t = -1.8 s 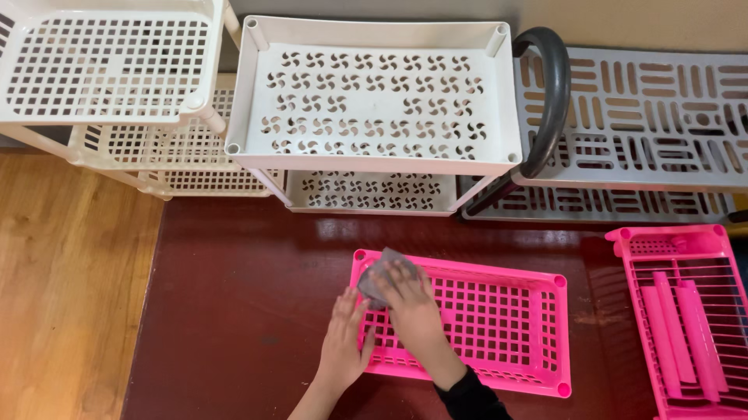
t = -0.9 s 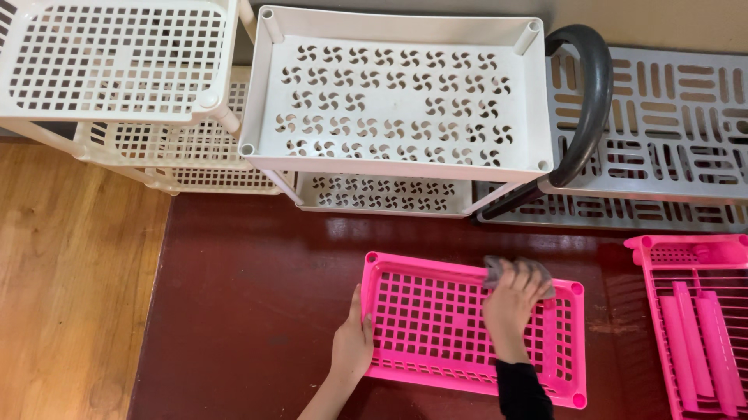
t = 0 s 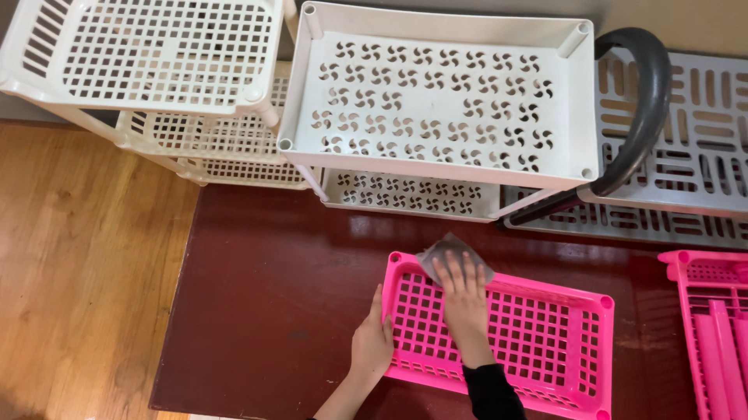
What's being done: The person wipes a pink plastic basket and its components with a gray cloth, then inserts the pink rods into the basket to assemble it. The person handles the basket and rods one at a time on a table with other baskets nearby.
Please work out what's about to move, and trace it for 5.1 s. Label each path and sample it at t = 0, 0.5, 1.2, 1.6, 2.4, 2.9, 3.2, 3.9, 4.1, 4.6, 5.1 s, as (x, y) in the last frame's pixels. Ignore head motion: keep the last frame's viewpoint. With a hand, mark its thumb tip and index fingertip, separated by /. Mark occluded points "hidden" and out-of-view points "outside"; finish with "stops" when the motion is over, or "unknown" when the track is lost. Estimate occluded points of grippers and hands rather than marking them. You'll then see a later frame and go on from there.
gray cloth: (453, 261) (568, 293) (408, 257) (506, 275) (421, 262) (471, 269) (533, 283) (475, 273) (430, 262) (511, 274) (580, 293)
left hand: (389, 315)/(377, 284) (388, 319)/(381, 286) (391, 321)/(377, 288) (389, 319)/(377, 286) (390, 320)/(379, 288) (383, 320)/(383, 286) (381, 324)/(390, 287) (389, 330)/(407, 303) (387, 331)/(405, 309) (387, 335)/(401, 302) (378, 336)/(389, 296)
right hand: (461, 296)/(438, 257) (544, 305)/(563, 271) (413, 288)/(396, 251) (512, 310)/(499, 266) (418, 294)/(414, 253) (476, 302)/(457, 262) (530, 313)/(523, 269) (462, 304)/(468, 263) (422, 299)/(421, 258) (513, 304)/(507, 264) (565, 311)/(576, 277)

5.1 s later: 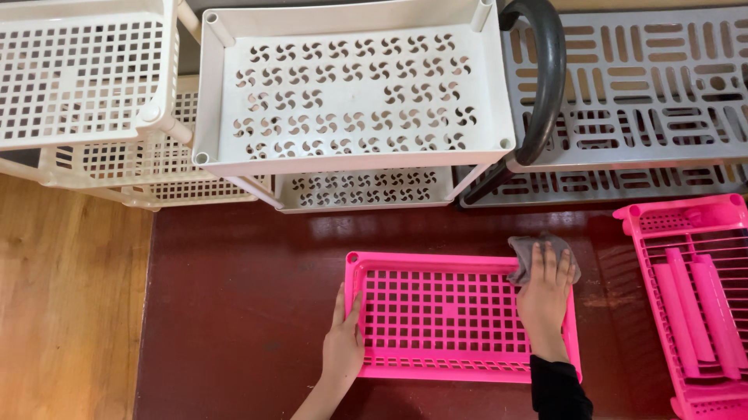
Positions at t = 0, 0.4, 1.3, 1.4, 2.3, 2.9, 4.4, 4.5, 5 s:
pink plastic basket with square grid: (460, 316) (444, 320) (434, 316) (436, 315) (435, 319) stops
gray cloth: (543, 260) (513, 266) (544, 299) (545, 287) (541, 286) (537, 316) (534, 301) (535, 311) (533, 277)
left hand: (352, 334)/(358, 293) (348, 329)/(350, 304) (479, 384)/(456, 369) (480, 385)/(456, 372) (486, 390)/(458, 373) stops
right hand: (533, 281)/(537, 245) (518, 291)/(502, 265) (534, 331)/(545, 304) (536, 312)/(553, 281) (530, 311)/(546, 279) (531, 339)/(551, 305) (530, 313)/(554, 283) (530, 332)/(551, 298) (529, 290)/(551, 258)

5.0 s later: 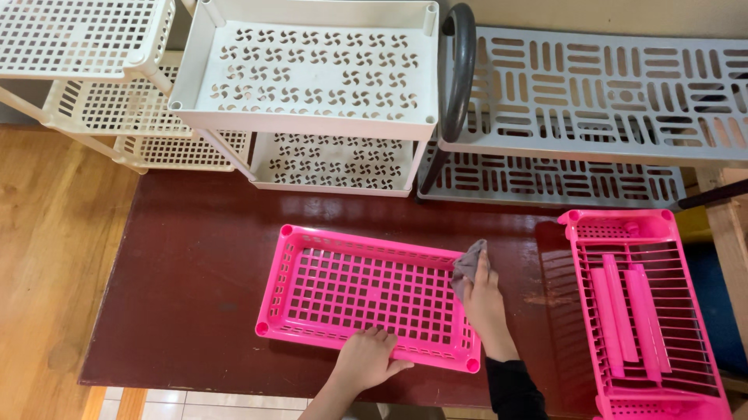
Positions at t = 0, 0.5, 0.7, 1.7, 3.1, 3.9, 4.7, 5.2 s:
pink plastic basket with square grid: (372, 297) (375, 297) (372, 291) (379, 288) (413, 284) stops
gray cloth: (469, 267) (473, 306) (466, 270) (475, 296) (506, 312) (459, 327) (415, 328) (334, 333)
left hand: (411, 366)/(387, 345) (413, 367)/(389, 349) (413, 356)/(390, 343) (413, 351)/(401, 334) (393, 351)/(382, 321) (315, 302)/(299, 268) (314, 307)/(302, 270) (316, 304)/(306, 270)
right hand: (464, 279)/(486, 251) (463, 328)/(479, 293) (459, 294)/(477, 260) (471, 315)/(491, 283) (502, 331)/(515, 307) (439, 343)/(453, 308) (410, 331)/(414, 312) (311, 340)/(322, 318)

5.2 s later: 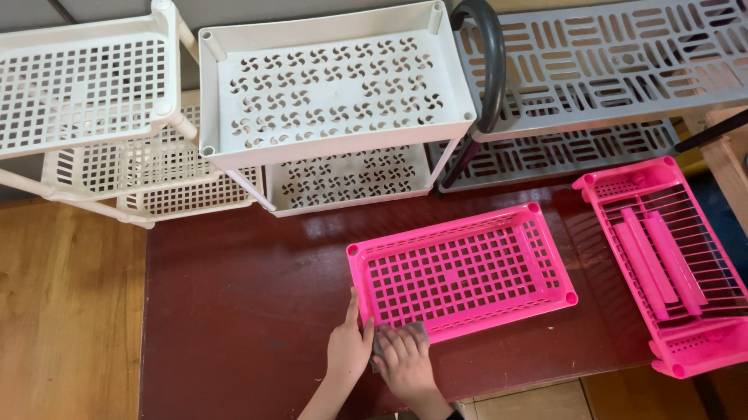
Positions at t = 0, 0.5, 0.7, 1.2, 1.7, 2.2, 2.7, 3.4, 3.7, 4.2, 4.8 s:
gray cloth: (399, 344) (495, 312) (401, 336) (517, 306) (410, 335) (437, 321) (489, 314) (428, 330) (522, 303) (476, 317) (474, 314)
right hand: (378, 356)/(383, 332) (485, 311)/(490, 303) (391, 345)/(398, 331) (504, 306)/(514, 299) (403, 349)/(410, 330) (427, 323)/(436, 313) (477, 319)/(488, 307) (422, 351)/(421, 326) (514, 309)/(520, 297) (468, 335)/(472, 312) (469, 335)/(466, 313)

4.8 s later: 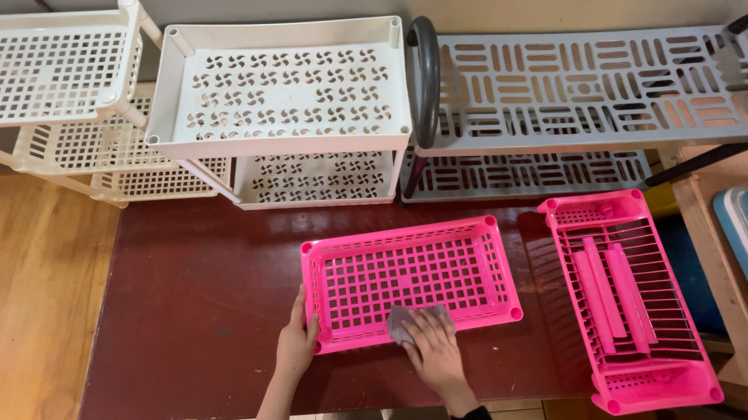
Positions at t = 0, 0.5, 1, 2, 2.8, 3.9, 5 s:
pink plastic basket with square grid: (409, 283) (412, 283) (410, 280) (405, 278) (404, 280) (403, 281) (409, 315)
gray cloth: (415, 323) (459, 310) (375, 328) (362, 327) (397, 320) (496, 294) (543, 282)
left hand: (316, 316)/(298, 286) (319, 318)/(301, 289) (317, 316)/(298, 288) (315, 315)/(297, 288) (314, 314)/(296, 288) (314, 318)/(296, 289) (300, 353)/(300, 330)
right hand: (407, 344)/(408, 321) (451, 314)/(459, 294) (366, 343)/(372, 325) (353, 338)/(363, 324) (385, 327)/(396, 321) (497, 300)/(503, 290) (559, 281)/(554, 276)

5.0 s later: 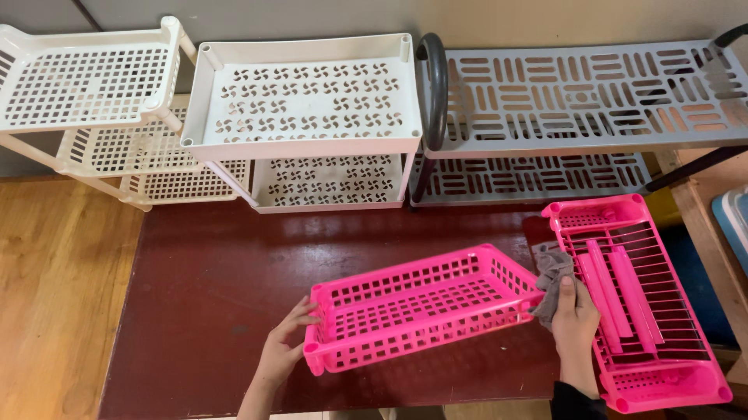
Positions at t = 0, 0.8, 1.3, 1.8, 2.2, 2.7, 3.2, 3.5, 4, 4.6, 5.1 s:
pink plastic basket with square grid: (423, 310) (408, 315) (403, 305) (402, 307) (402, 305) (408, 296) (404, 296) (408, 297) (405, 295) stops
gray cloth: (552, 281) (531, 268) (498, 255) (463, 251) (321, 287) (313, 284) (311, 283) (312, 278) (313, 276) (331, 255) (330, 259)
left hand: (320, 345)/(320, 323) (297, 305)/(313, 300) (331, 303)/(303, 286) (329, 311)/(311, 289) (344, 350)/(328, 315) (336, 348)/(316, 312) (333, 346)/(314, 309) (334, 346)/(314, 309) (333, 346)/(313, 302) (329, 344)/(307, 289) (332, 342)/(313, 288)
right hand: (567, 279)/(562, 276) (547, 265)/(536, 258) (504, 251)/(513, 246) (467, 255)/(475, 248) (302, 322)/(303, 287) (302, 312)/(302, 288) (306, 305)/(302, 283) (314, 300)/(310, 274) (316, 298)/(314, 270) (335, 275)/(338, 247) (330, 277)/(331, 253)

